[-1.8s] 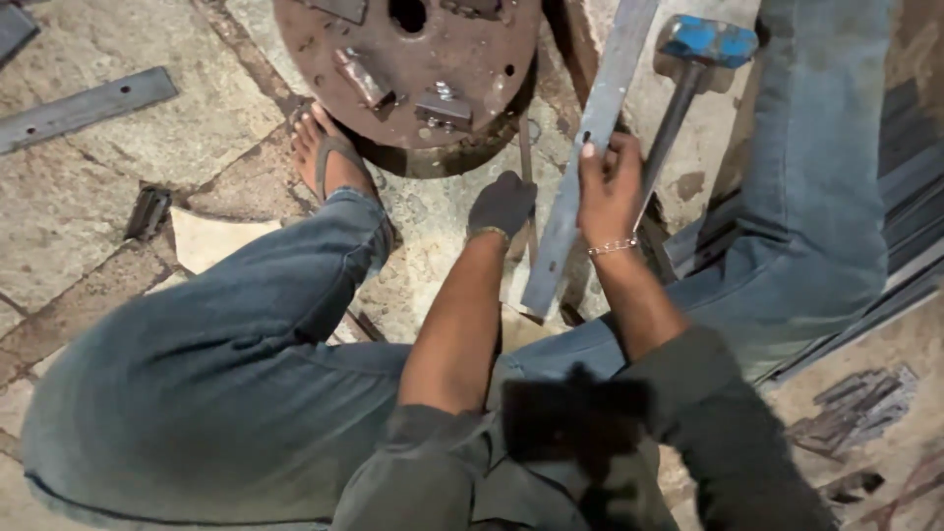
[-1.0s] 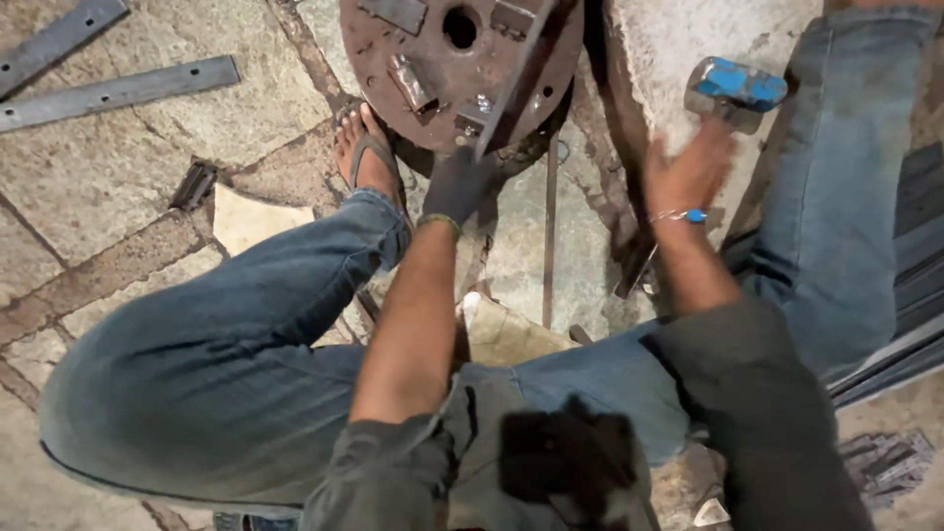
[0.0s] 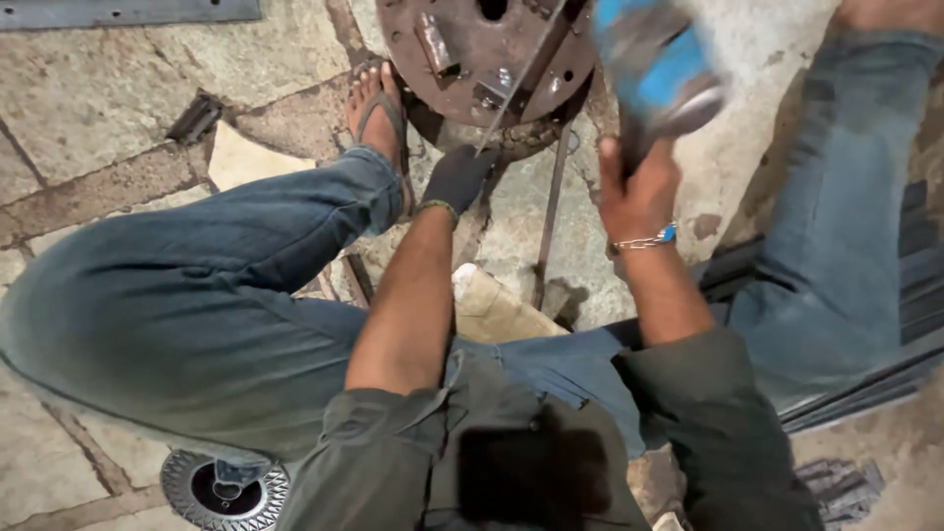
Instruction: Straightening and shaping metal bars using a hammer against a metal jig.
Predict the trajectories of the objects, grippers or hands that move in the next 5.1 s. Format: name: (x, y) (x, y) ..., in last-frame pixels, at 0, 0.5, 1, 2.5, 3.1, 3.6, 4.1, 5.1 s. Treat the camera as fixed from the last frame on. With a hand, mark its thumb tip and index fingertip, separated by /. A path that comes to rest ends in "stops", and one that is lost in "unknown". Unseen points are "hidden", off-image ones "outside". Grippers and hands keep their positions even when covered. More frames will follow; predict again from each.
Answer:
flat steel bar with holes: (528, 66) (532, 33) (524, 42) (536, 71) (532, 55) (519, 90) (528, 83) (554, 71)
blue-headed hammer: (643, 118) (555, 139) (561, 109) (626, 163) (607, 162) (597, 148) (625, 126) (757, 152)
left hand: (493, 152)/(479, 161) (513, 143)/(500, 130) (499, 130)/(491, 147) (507, 149)/(500, 156) (517, 131)/(510, 144) (501, 178)/(502, 200) (489, 211)/(483, 222) (547, 208)/(534, 211)
right hand: (603, 139)/(641, 117) (543, 174)/(577, 167) (552, 142)/(582, 143) (589, 179)/(609, 167) (577, 176)/(603, 164) (573, 173)/(612, 153) (595, 162)/(636, 157) (730, 189)/(768, 170)

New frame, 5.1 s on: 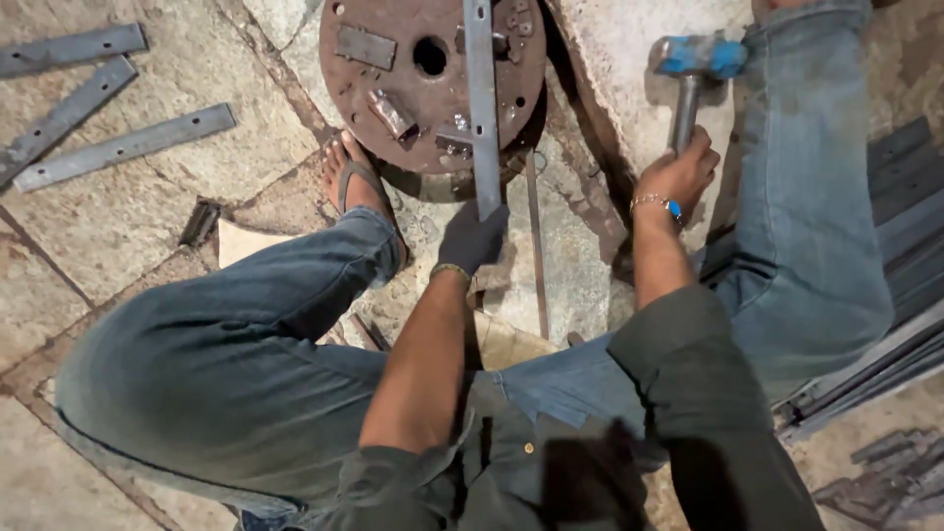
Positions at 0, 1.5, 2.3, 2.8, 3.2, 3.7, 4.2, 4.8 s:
flat steel bar with holes: (481, 89) (773, 126) (703, 113) (706, 101) (699, 106) (705, 111) (701, 108) (870, 120)
blue-headed hammer: (684, 115) (730, 97) stops
thin brown metal straightedge: (537, 243) (542, 201) (618, 126) (621, 121) (616, 123) (619, 121) (621, 124) (616, 116)
left hand: (505, 209)/(498, 216) (551, 206)/(533, 208) (621, 96)/(619, 78) (625, 103)/(624, 86) (618, 98)/(619, 90) (621, 98)/(622, 89) (621, 103)/(618, 94) (613, 86)/(619, 77)
right hand: (670, 154)/(697, 128) (674, 148)/(687, 137) (637, 136)/(645, 132) (640, 128)/(648, 122) (632, 135)/(641, 129) (634, 132)/(641, 126) (635, 128)/(641, 124) (763, 126)/(697, 109)

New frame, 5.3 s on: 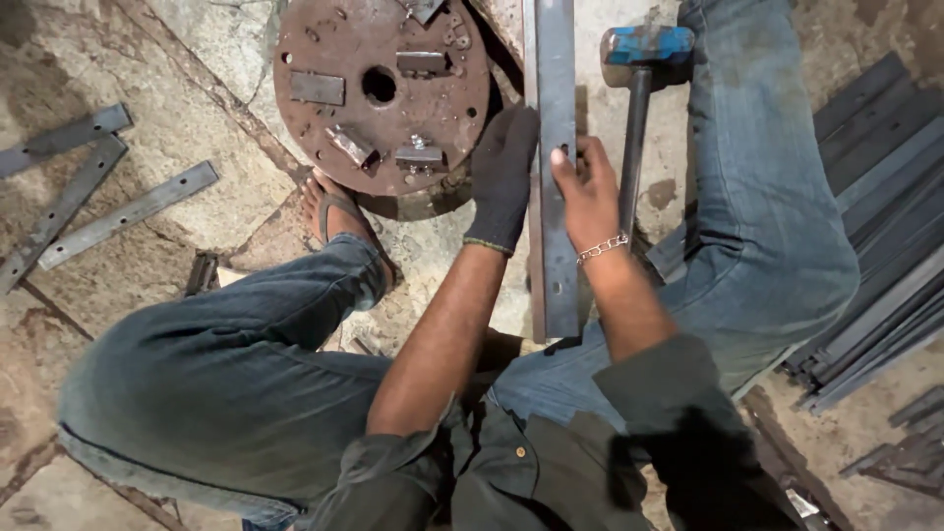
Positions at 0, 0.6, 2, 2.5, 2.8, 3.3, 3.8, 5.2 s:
flat steel bar with holes: (558, 137) (562, 130) (555, 143) (286, 155) (150, 232) (32, 224) stops
thin brown metal straightedge: (534, 140) (540, 139) (517, 279) stops
left hand: (526, 114)/(533, 107) (535, 120)/(541, 113) (520, 194)/(538, 194) (413, 224)/(417, 210) (257, 239)/(263, 236) (321, 190)/(339, 207) (321, 192)/(333, 214) (334, 193)/(330, 207)
right hand: (554, 153)/(559, 151) (559, 148)/(564, 146) (571, 150)/(581, 143) (521, 166)/(524, 150) (530, 200)/(535, 176) outside (554, 96)/(545, 97) (457, 229)/(457, 204)

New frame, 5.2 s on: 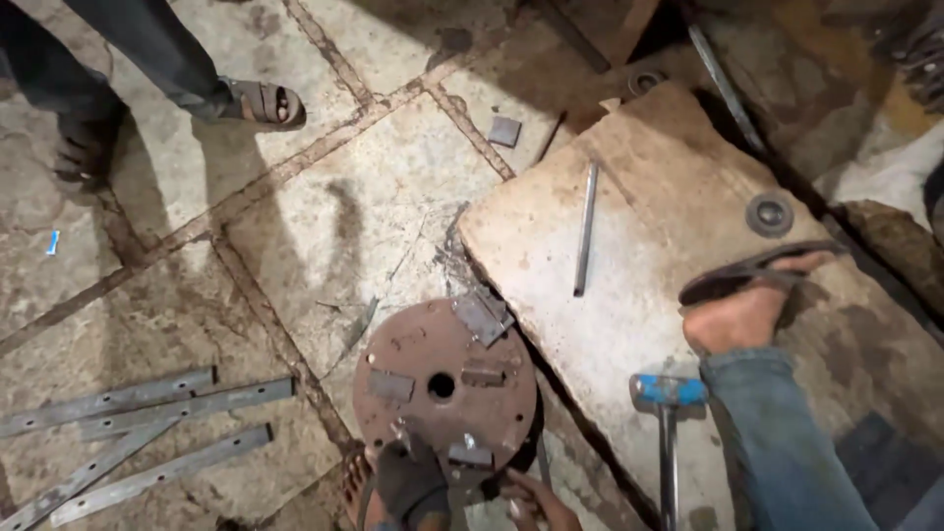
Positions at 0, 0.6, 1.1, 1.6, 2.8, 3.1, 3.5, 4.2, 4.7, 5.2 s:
thin brown metal straightedge: (543, 465) (543, 465) (543, 465) (543, 465) (543, 465) (543, 465) (543, 465) (543, 465) (510, 451) (517, 521)
left hand: (418, 456)/(405, 468) (417, 458)/(402, 475) (474, 528)/(458, 518) outside (517, 429)/(535, 444) (527, 422)/(539, 436) (512, 448)/(516, 460) (548, 478)/(531, 471) (530, 474)/(501, 477) (523, 518)/(510, 519)
right hand: (516, 510)/(515, 483) outside/(528, 503) (494, 524)/(512, 489) outside/(591, 502) (523, 448)/(539, 416) (514, 447)/(531, 415) (535, 433)/(548, 405) (624, 456)/(646, 427) (804, 491)/(830, 500) (755, 276)/(736, 277)

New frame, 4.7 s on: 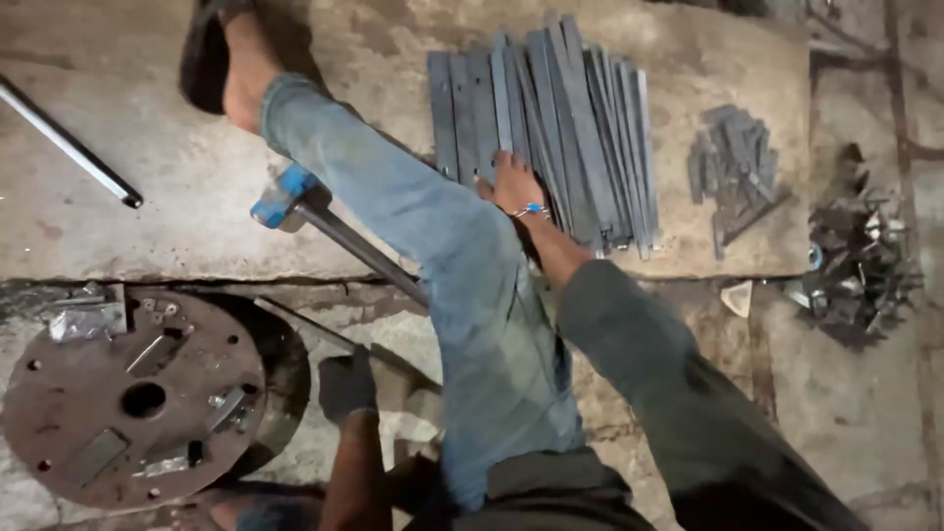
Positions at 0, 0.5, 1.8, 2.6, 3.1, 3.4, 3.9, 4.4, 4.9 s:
thin brown metal straightedge: (351, 345) (400, 374) (383, 312) (354, 311) (360, 332) (377, 318) (383, 322) (399, 333) (388, 325)
flat steel bar with holes: (501, 125) (458, 211) (529, 302) (365, 387) (357, 412) (348, 403) (336, 411) (354, 418) (342, 422)
left hand: (376, 342)/(366, 364) (392, 374)/(388, 384) (359, 339)/(361, 317) (358, 326)/(360, 321) (342, 335)/(337, 317) (351, 324)/(351, 306) stops
right hand: (486, 164)/(504, 149) (254, 63)/(272, 64) (571, 227)/(550, 247) (409, 323)/(414, 293) (400, 327)/(398, 294) (398, 327)/(396, 297) (395, 340)/(389, 308) (401, 343)/(394, 311) (394, 350)/(390, 314)

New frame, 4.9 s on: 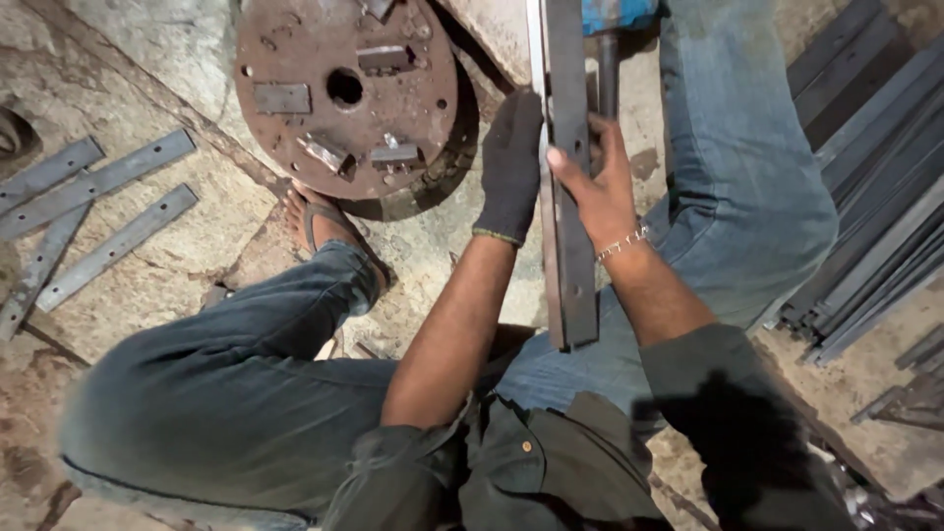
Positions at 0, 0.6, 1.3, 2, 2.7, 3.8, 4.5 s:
blue-headed hammer: (609, 74) (609, 74) (609, 74) (609, 74) (609, 74) (582, 49) outside
thin brown metal straightedge: (543, 136) (555, 120) (570, 121) (546, 137) (480, 201) hidden hidden
flat steel bar with holes: (569, 140) (571, 120) (585, 122) (579, 128) (583, 139) (522, 31) (516, 20)
left hand: (530, 104)/(535, 91) (546, 100)/(542, 80) (561, 103)/(560, 75) (550, 108)/(544, 94) (489, 199)/(475, 201) (505, 137)/(516, 158) (496, 74)/(511, 115)
right hand: (554, 155)/(578, 119) (564, 143)/(571, 122) (575, 131)/(574, 119) (573, 131)/(577, 131) (565, 139)/(587, 126) (591, 117)/(622, 97) (593, 24)/(579, 48)

